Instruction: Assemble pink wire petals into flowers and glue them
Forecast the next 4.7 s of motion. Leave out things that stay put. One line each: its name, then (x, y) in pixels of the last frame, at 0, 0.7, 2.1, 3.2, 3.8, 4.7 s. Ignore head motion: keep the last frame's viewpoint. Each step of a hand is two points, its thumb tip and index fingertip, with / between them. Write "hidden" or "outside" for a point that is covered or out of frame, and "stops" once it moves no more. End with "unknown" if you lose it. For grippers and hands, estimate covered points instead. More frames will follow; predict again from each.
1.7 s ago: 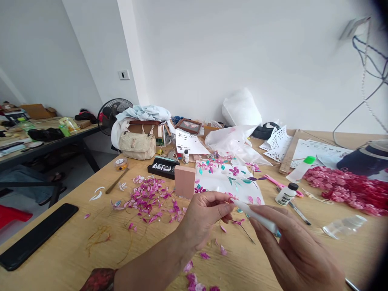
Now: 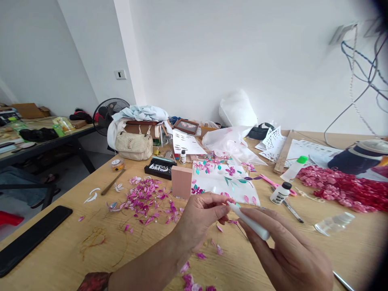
white glue tube: (249, 221) (252, 221) (253, 223) (256, 222) (254, 222) (259, 224)
right hand: (250, 223)/(240, 212) (254, 222)/(243, 212) (256, 224)/(245, 216) (254, 220)/(247, 214) stops

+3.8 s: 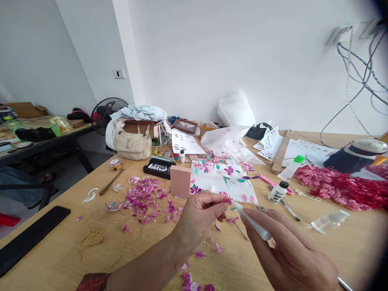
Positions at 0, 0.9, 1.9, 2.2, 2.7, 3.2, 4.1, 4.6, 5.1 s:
pink wire petal flower: (226, 198) (226, 199) (230, 203) (233, 207) (235, 211) (234, 210) (226, 198) stops
left hand: (232, 204)/(233, 201) (232, 204)/(233, 201) (236, 204)/(236, 206) (239, 211)/(238, 206) (244, 216)/(235, 213) (240, 216)/(239, 211) (229, 205)/(227, 202) (229, 205)/(226, 204) (232, 208)/(229, 206)

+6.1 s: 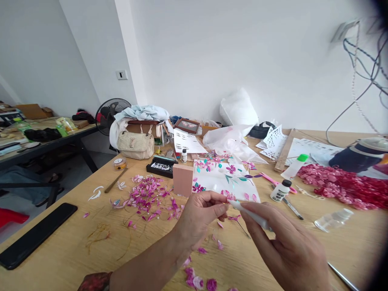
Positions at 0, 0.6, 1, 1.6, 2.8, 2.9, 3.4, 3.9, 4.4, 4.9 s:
white glue tube: (251, 215) (252, 217) (255, 214) (258, 215) (261, 196) (261, 195) (251, 198) (251, 199) (274, 210) (261, 213)
pink wire petal flower: (229, 197) (230, 198) (228, 196) (228, 196) (230, 198) (234, 203) (237, 210) (239, 212) (230, 202) (227, 197)
left hand: (234, 206)/(232, 203) (233, 206)/(232, 202) (229, 203)/(230, 200) (230, 202)/(231, 198) (235, 207)/(235, 200) (237, 210)/(238, 203) (242, 216)/(243, 209) (244, 216)/(242, 212) (238, 205)/(236, 205) (233, 202)/(233, 202)

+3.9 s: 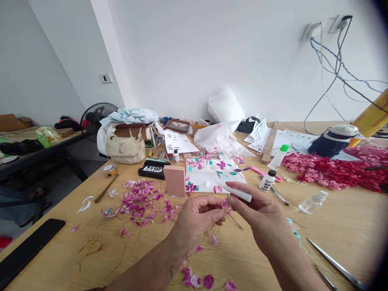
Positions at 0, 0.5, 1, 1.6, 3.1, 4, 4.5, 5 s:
white glue tube: (236, 192) (256, 200) (245, 204) (242, 207) (245, 205) (240, 209) stops
pink wire petal flower: (226, 206) (217, 197) (214, 193) stops
left hand: (231, 210)/(230, 206) (224, 200)/(224, 200) (220, 198)/(221, 197) (219, 199)/(220, 197) (220, 200)/(221, 199) (219, 200)/(219, 197) stops
right hand: (227, 197)/(227, 185) (246, 202)/(240, 192) (240, 205)/(238, 200) (237, 207)/(236, 203) (238, 207)/(237, 203) (234, 210)/(232, 207) stops

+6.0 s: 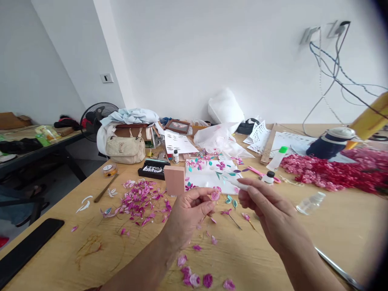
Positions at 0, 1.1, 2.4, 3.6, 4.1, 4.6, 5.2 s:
white glue tube: (244, 186) (265, 196) stops
pink wire petal flower: (216, 194) (221, 199) (222, 201) (218, 197) (219, 199) stops
left hand: (218, 203)/(217, 193) (223, 207)/(223, 197) (227, 209)/(227, 198) (222, 203)/(223, 196) (220, 206)/(224, 197) (222, 209)/(228, 196) (223, 206)/(223, 201)
right hand: (250, 187)/(240, 182) (259, 196)/(259, 193) (226, 202)/(224, 207) (219, 199)/(220, 204) (218, 198)/(221, 207) (216, 201)/(222, 207) (218, 198)/(224, 205)

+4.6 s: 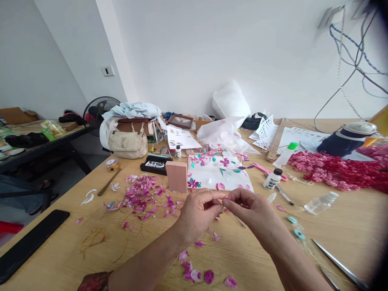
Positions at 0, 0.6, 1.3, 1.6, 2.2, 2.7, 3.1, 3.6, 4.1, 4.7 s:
pink wire petal flower: (222, 200) (222, 198) (222, 197) (223, 197) (225, 201) (225, 198) (227, 201) (226, 207) (224, 205) (226, 201)
left hand: (226, 207)/(233, 195) (228, 204)/(228, 199) (226, 202)/(224, 199) (222, 196)/(223, 201) (225, 204)/(227, 201) (227, 204)/(226, 204) (230, 206)/(233, 201) (229, 209)/(234, 205) (227, 208)/(232, 205) (226, 205)/(230, 203)
right hand: (220, 199)/(227, 206) (222, 196)/(228, 204) (223, 196)/(227, 200) (226, 193)/(231, 199) (225, 195)/(233, 205) (222, 198)/(224, 198) (224, 200)/(225, 196) (228, 202)/(232, 212) (225, 203)/(229, 207) (224, 201)/(223, 199)

